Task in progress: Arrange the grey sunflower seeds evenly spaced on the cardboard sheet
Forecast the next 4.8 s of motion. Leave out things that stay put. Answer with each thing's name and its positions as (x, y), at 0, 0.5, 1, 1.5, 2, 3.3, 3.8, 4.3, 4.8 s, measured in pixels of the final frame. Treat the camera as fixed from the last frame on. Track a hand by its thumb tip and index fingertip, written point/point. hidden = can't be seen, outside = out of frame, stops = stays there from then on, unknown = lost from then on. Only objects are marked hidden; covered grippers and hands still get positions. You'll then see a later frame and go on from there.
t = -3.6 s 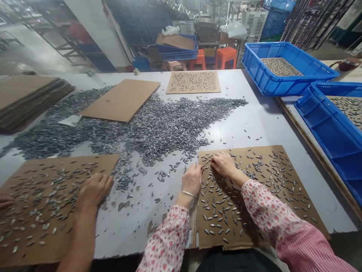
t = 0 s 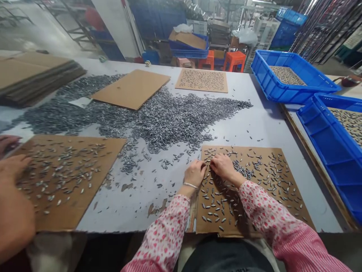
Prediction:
left hand: (205, 166)/(205, 166) (203, 172)/(204, 173) (205, 170)/(205, 172) (198, 162)/(199, 160) (202, 168)/(203, 170) (198, 177)/(198, 179) (209, 173)/(209, 174) (221, 173)/(220, 174) (222, 171)/(220, 173)
right hand: (211, 164)/(213, 164) (209, 168)/(211, 168) (215, 167)/(216, 167) (216, 169)/(215, 168) (213, 168)/(214, 169) (217, 165)/(217, 166) (223, 170)/(223, 171) (225, 173)/(224, 173) (236, 168)/(236, 169)

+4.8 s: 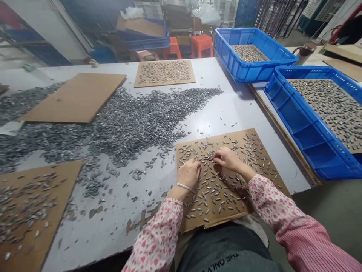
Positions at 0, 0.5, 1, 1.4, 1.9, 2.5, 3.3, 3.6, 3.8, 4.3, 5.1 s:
small bunch of grey sunflower seeds: (211, 156) (210, 156) (211, 155) (212, 156) (217, 156) (222, 158) (225, 158) (224, 159) (224, 158) (226, 159) (217, 155)
left hand: (200, 166)/(200, 168) (205, 162)/(203, 165) (201, 161)/(201, 162) (201, 161)/(201, 160) (215, 165)/(215, 166) (222, 167)/(221, 170) (223, 166)/(222, 167) (222, 168)/(219, 170) (221, 165)/(218, 167) (220, 161)/(218, 162) (213, 150)/(214, 149)
right hand: (213, 160)/(213, 160) (211, 167)/(212, 168) (215, 162)/(216, 162) (216, 167)/(219, 167) (224, 166)/(223, 164) (228, 170)/(229, 171) (229, 169)/(229, 170) (231, 166)/(231, 166) (228, 162)/(231, 163) (229, 163)/(229, 161) (230, 153)/(229, 153)

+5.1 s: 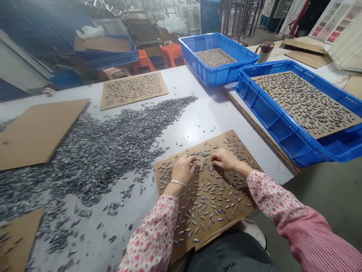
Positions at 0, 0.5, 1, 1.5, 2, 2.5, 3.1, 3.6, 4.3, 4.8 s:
small bunch of grey sunflower seeds: (199, 167) (210, 167) (211, 169) hidden hidden hidden hidden hidden hidden hidden
left hand: (196, 161)/(197, 160) (207, 170)/(209, 170) (210, 174)/(210, 175) (213, 180)/(212, 181) (212, 169)/(211, 170) (212, 169)/(212, 171) (212, 166)/(211, 168) (200, 168)/(200, 168) (204, 169)/(203, 171) (199, 169)/(199, 169)
right hand: (213, 161)/(212, 161) (215, 169)/(216, 168) (216, 175)/(218, 175) (222, 174)/(224, 174) (219, 169)/(221, 168) (218, 164)/(219, 165) (213, 163)/(214, 162) (226, 171)/(230, 170) (210, 165)/(211, 165) (211, 162)/(212, 162)

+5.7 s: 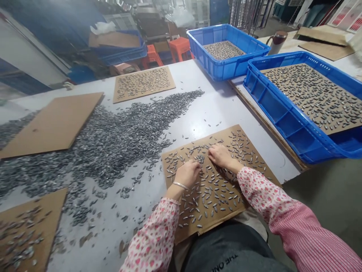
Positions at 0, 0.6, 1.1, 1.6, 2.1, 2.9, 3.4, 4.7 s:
left hand: (199, 168)/(200, 169) (194, 165)/(193, 165) (191, 153)/(192, 152) (177, 159)/(179, 157) (172, 164)/(175, 164) (170, 159)/(172, 157) (180, 158)/(180, 159) (181, 158)/(181, 158)
right hand: (209, 155)/(210, 156) (208, 164)/(210, 164) (203, 154)/(203, 155) (194, 144)/(194, 145) (192, 147)/(192, 148) (186, 151)/(186, 151) (183, 152)/(184, 153) (186, 152)/(187, 152)

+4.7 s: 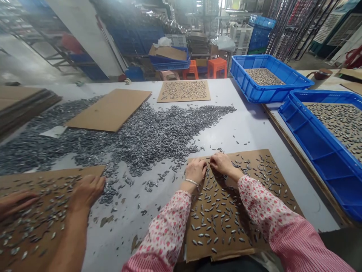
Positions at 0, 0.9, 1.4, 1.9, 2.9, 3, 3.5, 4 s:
left hand: (206, 166)/(206, 167) (205, 167)/(205, 168) (205, 173)/(204, 174) (208, 175)/(206, 176) (207, 177)/(207, 179) (207, 177)/(207, 178) (209, 180)/(208, 182) (217, 175)/(215, 176)
right hand: (212, 163)/(212, 162) (211, 167)/(212, 167) (209, 170)/(211, 171) (209, 169)/(211, 170) (217, 174)/(217, 174) (219, 176)/(219, 176) (220, 183)/(221, 183) (223, 176)/(223, 175)

